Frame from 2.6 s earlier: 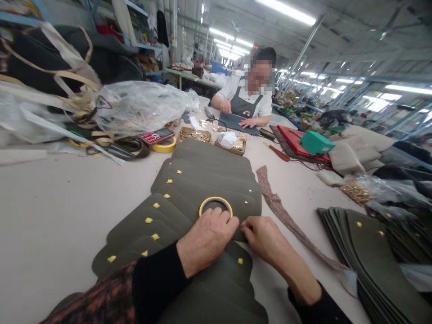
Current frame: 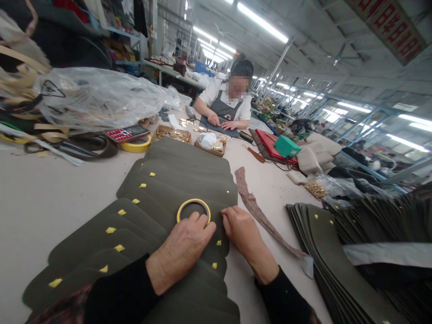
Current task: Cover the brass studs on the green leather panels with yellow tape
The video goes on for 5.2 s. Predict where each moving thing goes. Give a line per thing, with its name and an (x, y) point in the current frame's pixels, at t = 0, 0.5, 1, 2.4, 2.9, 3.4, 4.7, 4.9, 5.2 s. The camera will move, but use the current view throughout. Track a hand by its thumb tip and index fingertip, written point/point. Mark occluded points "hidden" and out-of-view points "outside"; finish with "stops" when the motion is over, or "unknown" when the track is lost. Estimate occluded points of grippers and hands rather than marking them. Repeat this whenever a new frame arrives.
left hand: (202, 232)/(207, 236) (205, 229)/(210, 230) (213, 232)/(223, 218) (208, 234)/(209, 238) (207, 234)/(209, 238) (206, 231)/(209, 236) stops
right hand: (226, 214)/(221, 216) (225, 234)/(220, 234) (223, 231)/(216, 233) (231, 216)/(230, 209) (229, 217)/(224, 218) (227, 237)/(224, 242) (233, 213)/(233, 217) (232, 213)/(230, 217) (231, 213)/(229, 215)

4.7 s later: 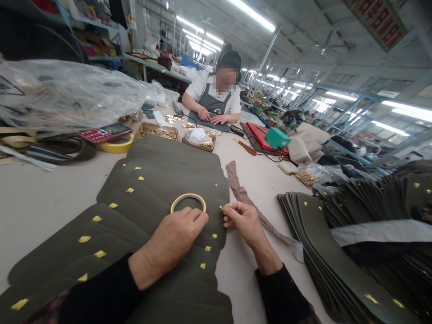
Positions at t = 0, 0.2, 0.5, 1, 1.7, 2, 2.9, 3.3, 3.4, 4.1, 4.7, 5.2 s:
yellow tape roll: (188, 207) (188, 206) (188, 206) (184, 207) (182, 204) (189, 205) (184, 208) (182, 207) (184, 207) (184, 208) (182, 203) (181, 198)
small piece of yellow tape: hidden hidden hidden hidden hidden hidden hidden (218, 208) (219, 209) (211, 215) hidden hidden
left hand: (200, 225)/(202, 229) (198, 226)/(200, 229) (198, 227)/(200, 230) (195, 226)/(198, 229) (197, 219)/(200, 222) (198, 219)/(208, 210) (197, 217)/(199, 222) (199, 222)/(199, 226) (196, 222)/(198, 226) (196, 228)/(198, 231) (192, 221)/(196, 223) (194, 213)/(197, 216)
right hand: (222, 208)/(223, 212) (221, 208)/(221, 212) (221, 208)/(219, 211) (222, 210)/(216, 212) (222, 207)/(225, 201) (221, 219)/(217, 221) (212, 218)/(206, 222) (221, 203)/(220, 205) (222, 203)/(221, 202) (215, 214)/(211, 207) (215, 216)/(211, 220) (212, 225)/(209, 230)

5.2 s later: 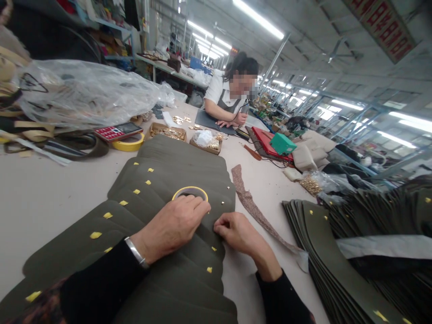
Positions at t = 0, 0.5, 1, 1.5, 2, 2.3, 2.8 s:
yellow tape roll: (190, 199) (196, 208) (194, 209) (191, 206) stops
left hand: (202, 215)/(205, 218) (207, 219)/(218, 200) (205, 218)/(205, 224) (202, 223)/(204, 226) (202, 226)/(204, 230) (203, 226)/(205, 229) (200, 223)/(203, 228)
right hand: (218, 229)/(215, 233) (218, 219)/(211, 217) (219, 220)/(213, 222) (227, 207)/(226, 213) (224, 208)/(220, 211) (228, 204)/(229, 196) (223, 207)/(220, 209)

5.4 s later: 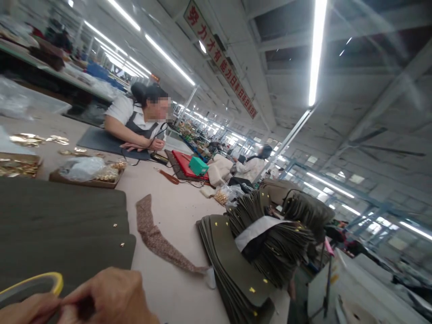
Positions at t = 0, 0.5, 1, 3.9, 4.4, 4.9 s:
yellow tape roll: hidden (44, 283) (45, 285) outside (19, 295) (47, 283)
small piece of yellow tape: hidden hidden (107, 296) hidden (100, 316) (100, 316)

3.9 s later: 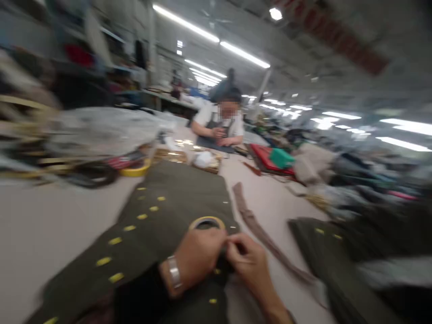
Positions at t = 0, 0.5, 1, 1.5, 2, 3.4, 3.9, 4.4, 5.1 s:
yellow tape roll: (207, 229) (212, 219) (213, 219) (212, 220) (209, 219) outside outside stops
stack of green leather panels: (145, 270) (145, 270) (145, 270) (145, 270) (145, 270) (145, 270) (137, 314) outside hidden
left hand: (228, 244)/(224, 251) (230, 244)/(227, 245) (222, 239)/(224, 242) (221, 237)/(224, 241) (220, 234)/(222, 238) (10, 301)/(23, 252) unknown
right hand: (218, 244)/(211, 247) (226, 223)/(222, 234) (241, 225)/(239, 231) (243, 222)/(242, 216) (240, 224)/(236, 228) (207, 222)/(211, 211) (185, 248)/(186, 257) outside outside

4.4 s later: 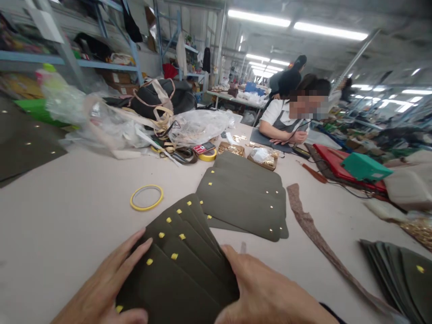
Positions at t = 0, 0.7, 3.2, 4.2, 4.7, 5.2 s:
stack of green leather panels: (179, 270) (197, 301) outside outside outside outside
left hand: (142, 309)/(147, 249) (136, 309)/(144, 201) unknown
right hand: outside/(211, 263) outside/(234, 274) unknown

